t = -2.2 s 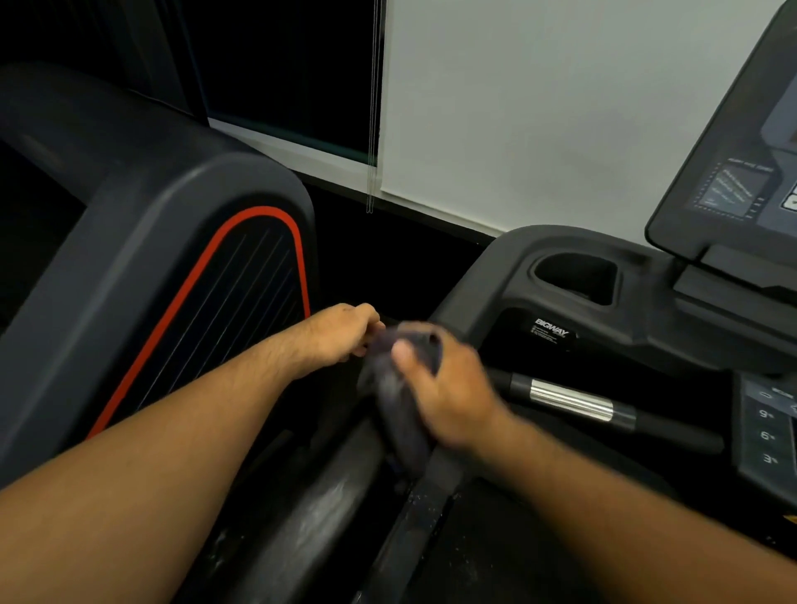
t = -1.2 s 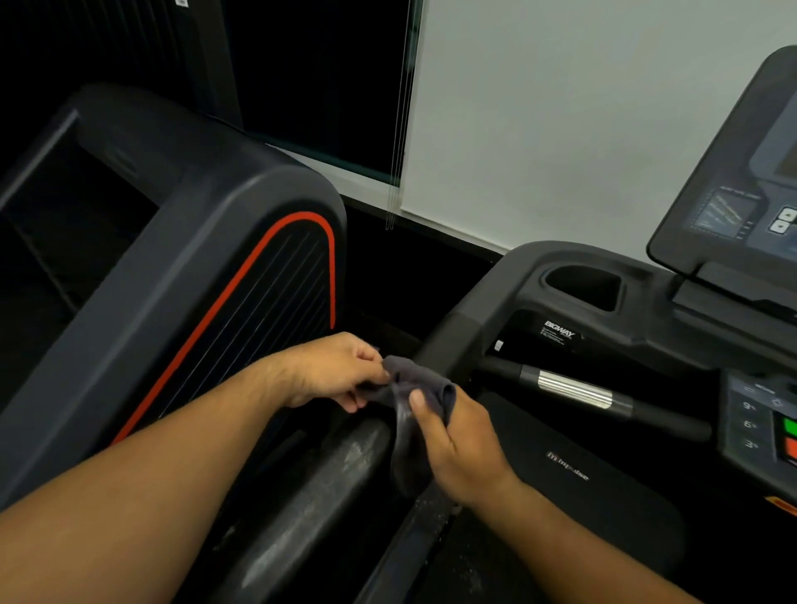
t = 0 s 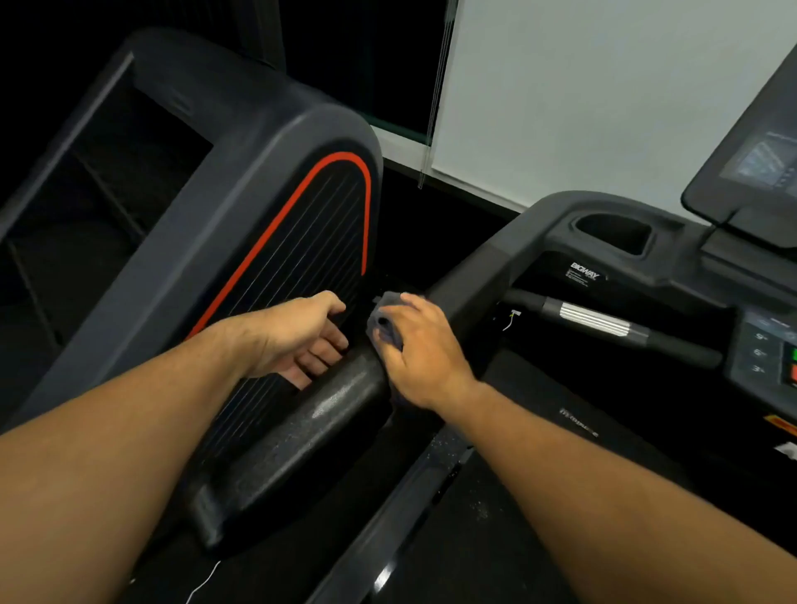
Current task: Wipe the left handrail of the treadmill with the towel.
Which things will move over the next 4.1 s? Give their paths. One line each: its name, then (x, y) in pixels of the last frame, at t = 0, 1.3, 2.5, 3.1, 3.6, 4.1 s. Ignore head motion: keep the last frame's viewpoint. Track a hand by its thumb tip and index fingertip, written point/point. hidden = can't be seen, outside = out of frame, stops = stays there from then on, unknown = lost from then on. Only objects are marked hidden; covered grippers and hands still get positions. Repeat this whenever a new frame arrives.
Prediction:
dark gray towel: (389, 326) (303, 398) (486, 283) (474, 284) (460, 322) (449, 308)
left hand: (338, 308)/(348, 352) (335, 310)/(355, 334) (463, 269)/(465, 270) (450, 245)/(453, 261) (441, 249)/(455, 274) (436, 262)/(453, 269)
right hand: (377, 329)/(374, 314) (285, 421)/(297, 383) (493, 275)/(517, 259) (475, 271)/(471, 245) (441, 346)/(431, 303) (438, 320)/(438, 281)

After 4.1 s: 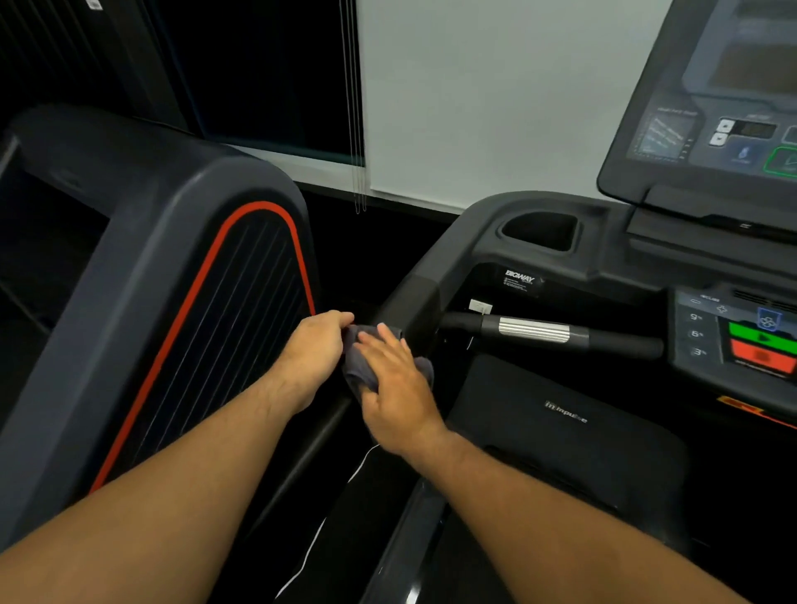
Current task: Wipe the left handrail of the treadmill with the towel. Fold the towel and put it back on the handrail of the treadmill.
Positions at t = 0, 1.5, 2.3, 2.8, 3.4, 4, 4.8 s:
dark gray towel: (371, 361) (677, 498) outside outside outside outside outside
left hand: (346, 315)/(367, 317) (675, 395)/(692, 398) outside outside outside outside outside
right hand: (361, 378)/(355, 334) (724, 423)/(711, 435) outside outside outside outside outside

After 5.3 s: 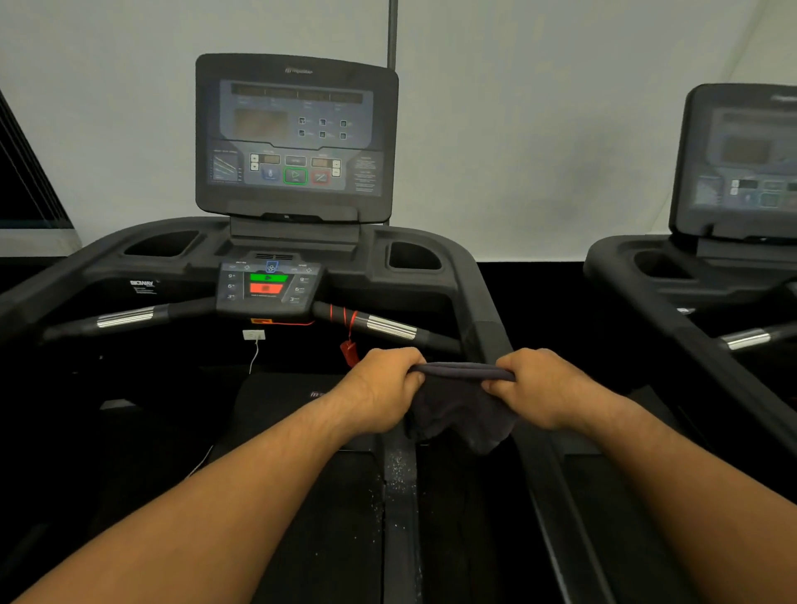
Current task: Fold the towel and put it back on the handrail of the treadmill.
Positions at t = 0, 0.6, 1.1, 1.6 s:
dark gray towel: (458, 403) (483, 403) (504, 400) (563, 480)
left hand: (422, 370)/(431, 380) (449, 358)/(455, 367) (474, 366)/(484, 374) (528, 451)/(540, 461)
right hand: (482, 379)/(496, 393) (527, 379)/(506, 382) (554, 375)/(552, 383) (640, 482)/(617, 476)

